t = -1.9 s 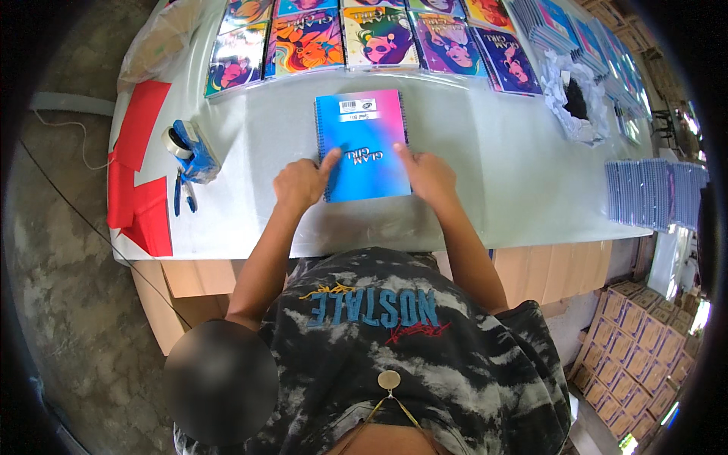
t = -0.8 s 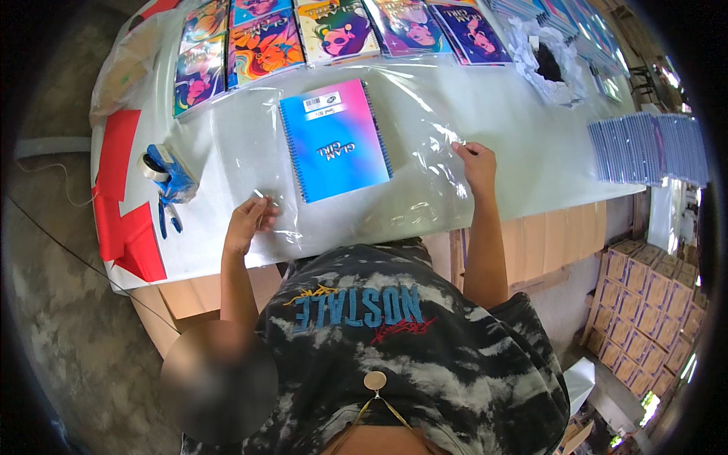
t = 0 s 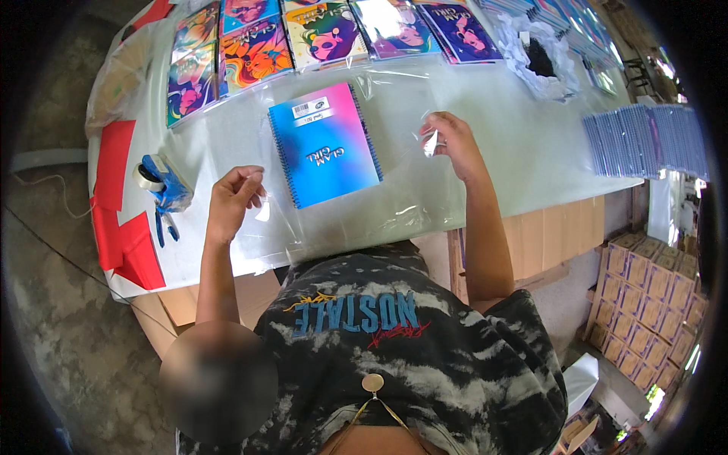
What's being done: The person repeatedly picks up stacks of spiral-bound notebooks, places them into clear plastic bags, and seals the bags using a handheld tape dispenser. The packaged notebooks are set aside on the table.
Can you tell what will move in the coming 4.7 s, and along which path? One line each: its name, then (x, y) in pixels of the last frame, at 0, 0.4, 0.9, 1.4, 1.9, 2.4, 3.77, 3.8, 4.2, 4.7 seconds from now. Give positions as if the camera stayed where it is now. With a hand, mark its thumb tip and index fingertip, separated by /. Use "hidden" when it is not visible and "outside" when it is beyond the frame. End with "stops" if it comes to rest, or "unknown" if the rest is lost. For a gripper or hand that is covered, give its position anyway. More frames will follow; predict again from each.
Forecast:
stack of spiral notebooks: (324, 146) (324, 146) (319, 148) (319, 148) (320, 152) (328, 146) (321, 148) (322, 149) (312, 138) (314, 131)
clear plastic wrapping sheet: (339, 162) (338, 157) (324, 155) (323, 156) (324, 162) (333, 158) (324, 154) (324, 154) (314, 140) (317, 135)
left hand: (258, 174)/(262, 172) (287, 149)/(286, 155) (323, 146)/(310, 111) (263, 79)/(246, 55) (313, 145)/(294, 114) (199, 183)/(161, 202) (289, 149)/(258, 150) (280, 150)/(252, 150) (269, 156)/(248, 130) (277, 152)/(259, 131)
right hand: (428, 120)/(422, 124) (368, 125)/(370, 129) (315, 151)/(319, 149) (312, 149)/(319, 153) (311, 153)/(317, 155) (318, 161)/(326, 160) (315, 161)/(308, 92) (313, 156)/(317, 85) (339, 140)/(366, 82) (350, 91)/(362, 71)

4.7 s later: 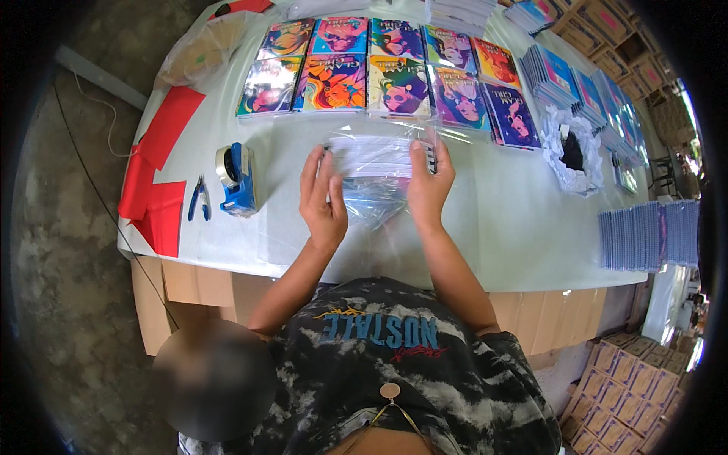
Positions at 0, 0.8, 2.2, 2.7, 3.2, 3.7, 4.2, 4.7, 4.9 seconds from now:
stack of spiral notebooks: (375, 168) (378, 167) (380, 166) (377, 163) (349, 163) (363, 167) (367, 157) (369, 158) (373, 159)
clear plastic wrapping sheet: (375, 173) (375, 173) (376, 171) (379, 167) (349, 172) (363, 161) (366, 154) (369, 154) (373, 154)
left hand: (339, 174)/(331, 152) (356, 117)/(346, 75) (231, 225)/(236, 227) (379, 185)/(376, 209) (404, 219)/(411, 220) (337, 151)/(326, 141) (288, 148)/(283, 112) (369, 167)/(364, 146) (389, 172)/(366, 128)
right hand: (413, 145)/(425, 131) (377, 183)/(369, 161) (388, 176)/(388, 186) (390, 179)/(382, 166) (345, 173)/(358, 112) (377, 150)/(387, 132) (372, 232)/(366, 197) (407, 148)/(423, 122) (382, 176)/(383, 149)

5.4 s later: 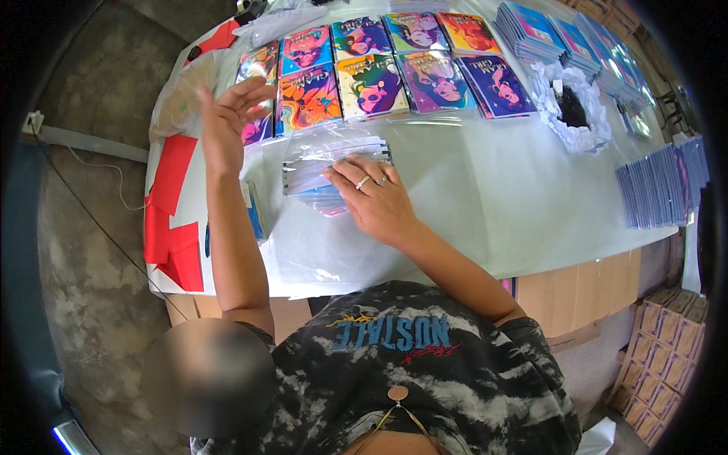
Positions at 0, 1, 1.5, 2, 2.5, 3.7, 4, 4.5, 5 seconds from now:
stack of spiral notebooks: (336, 174) (356, 172) (363, 168) (346, 178) (409, 227) (631, 200) stops
clear plastic wrapping sheet: (336, 171) (341, 178) (345, 177) (326, 190) (408, 233) hidden hidden hidden hidden
dark purple Glam Girl notebook: (498, 86) (498, 86) (498, 86) (498, 86) (498, 86) (498, 86) (503, 83) (582, 167) (405, 181)
lavender Glam Girl notebook: (437, 83) (437, 83) (437, 83) (437, 83) (437, 83) (437, 83) (437, 83) (430, 83) (323, 179)
left hand: (274, 105)/(276, 87) (236, 225)/(245, 229) (229, 221)/(256, 224) (336, 213)/(346, 230) (376, 223)/(392, 215) (515, 128)/(511, 103) (514, 116)/(511, 105) (457, 85)/(435, 78) (324, 150)/(324, 131)
right hand: (350, 194)/(332, 174) (360, 185)/(357, 194) (363, 185)/(360, 192) (357, 206)/(334, 180) (438, 290)/(461, 257) (628, 151)/(633, 142) (549, 123)/(567, 100) (599, 181)/(598, 180) (445, 179)/(436, 177)

